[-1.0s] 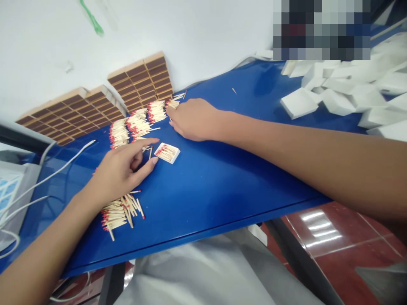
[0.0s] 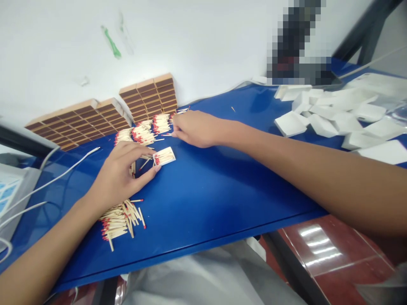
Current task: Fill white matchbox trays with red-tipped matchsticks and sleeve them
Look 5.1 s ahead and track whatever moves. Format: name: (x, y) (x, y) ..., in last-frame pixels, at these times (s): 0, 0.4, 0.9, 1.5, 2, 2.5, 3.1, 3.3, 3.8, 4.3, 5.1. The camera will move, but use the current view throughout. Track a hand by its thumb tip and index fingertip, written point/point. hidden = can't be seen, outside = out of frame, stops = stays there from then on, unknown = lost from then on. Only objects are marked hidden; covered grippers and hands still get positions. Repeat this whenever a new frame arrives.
small bunch of red-tipped matchsticks: (172, 125) (164, 143) (163, 157) hidden hidden hidden hidden hidden hidden hidden hidden
red-tipped matchstick: hidden hidden hidden hidden (180, 139) (156, 141) (156, 149) (156, 151) hidden hidden hidden
small bunch of red-tipped matchsticks: hidden hidden hidden hidden hidden hidden hidden hidden hidden (167, 141) (160, 159)
right hand: (175, 134)/(178, 134) (169, 150)/(173, 151) (170, 156)/(171, 158) (170, 133)/(174, 134) (183, 139)/(192, 140) (167, 137)/(161, 143) (155, 146)/(159, 144) (158, 153)/(164, 152) (166, 134)/(166, 133) (172, 136)/(175, 140) (163, 158)/(168, 159)

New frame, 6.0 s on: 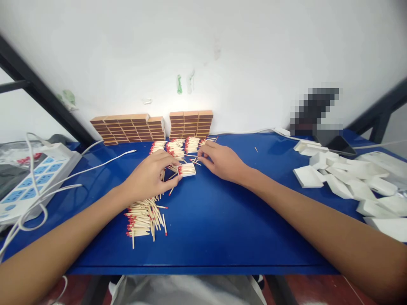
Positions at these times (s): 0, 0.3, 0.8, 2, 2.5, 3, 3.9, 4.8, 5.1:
white matchbox tray with matches: (187, 170) (188, 172) (190, 172) (188, 175) (192, 177) (182, 162) (177, 156) (179, 159) hidden
brown matchbox sleeve: hidden hidden hidden (204, 112) (204, 112) (200, 122) (187, 150) (185, 153) (180, 166)
red-tipped matchstick: (195, 159) (196, 161) (191, 167) hidden hidden hidden hidden hidden hidden
left hand: (182, 176)/(180, 169) (183, 177)/(182, 170) (184, 178)/(183, 171) (184, 180)/(184, 175) (184, 181)/(184, 175) (176, 168)/(175, 161) (174, 161)/(172, 154) (179, 165)/(176, 156) (187, 176)/(182, 156)
right hand: (201, 157)/(200, 159) (200, 161)/(200, 163) (193, 164)/(196, 166) (193, 174)/(194, 176) (223, 135)/(226, 140) unknown

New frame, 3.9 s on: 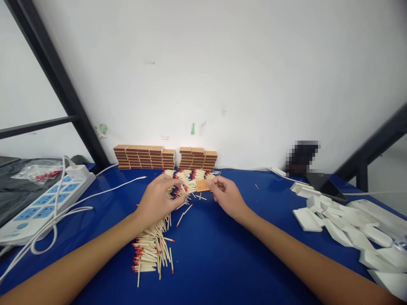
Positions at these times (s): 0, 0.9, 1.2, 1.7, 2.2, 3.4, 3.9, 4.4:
brown matchbox sleeve: (203, 185) (201, 188) (197, 199) (196, 190) (209, 180) (170, 149) stops
left hand: (186, 192)/(184, 185) (191, 197)/(189, 187) (199, 208)/(195, 188) (190, 198)/(192, 188) (204, 189)/(202, 180) (177, 170)/(179, 168) (178, 178)/(177, 181) (182, 188)/(183, 188)
right hand: (205, 179)/(213, 191) (205, 181)/(208, 185) (200, 192)/(189, 182) (199, 192)/(194, 176) (204, 184)/(203, 167) (257, 172)/(262, 173) unknown

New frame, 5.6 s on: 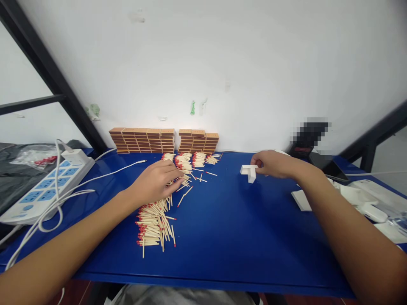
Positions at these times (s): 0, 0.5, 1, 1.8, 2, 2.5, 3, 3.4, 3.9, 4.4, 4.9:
white matchbox tray: (248, 169) (251, 175) (243, 166) (198, 184) (196, 184) (197, 184) (194, 181) (191, 184) stops
white matchbox tray: (252, 176) (248, 183) (235, 172) stops
left hand: (183, 180)/(183, 180) (184, 180)/(183, 181) (184, 181)/(182, 182) (196, 194)/(195, 182) (193, 189)/(196, 177) (192, 190)/(195, 181) (187, 188)/(191, 177) (188, 190)/(190, 183) stops
right hand: (257, 171)/(255, 172) (242, 167)/(248, 170) (243, 164)/(238, 165) (191, 186)/(198, 183) (189, 187)/(200, 187) (192, 185)/(196, 189) (201, 177)/(204, 181) (210, 176)/(208, 177) stops

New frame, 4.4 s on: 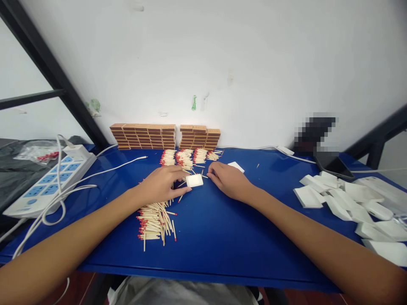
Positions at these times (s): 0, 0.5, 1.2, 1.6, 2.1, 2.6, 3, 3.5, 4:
red-tipped matchstick: (205, 177) (206, 176) (197, 185) hidden hidden hidden hidden hidden hidden
red-tipped matchstick: hidden hidden hidden hidden hidden (200, 167) (200, 167) (200, 167) (196, 182)
left hand: (190, 188)/(192, 179) (190, 188)/(192, 179) (192, 194)/(192, 188) (191, 193)/(193, 184) (191, 192)/(194, 183) stops
right hand: (210, 174)/(210, 175) (210, 171)/(211, 174) (196, 185)/(196, 187) (200, 176)/(199, 179) (205, 180)/(193, 176) (203, 177)/(203, 180) (204, 177)/(208, 179) (206, 173)/(206, 176) (198, 182)/(195, 182)

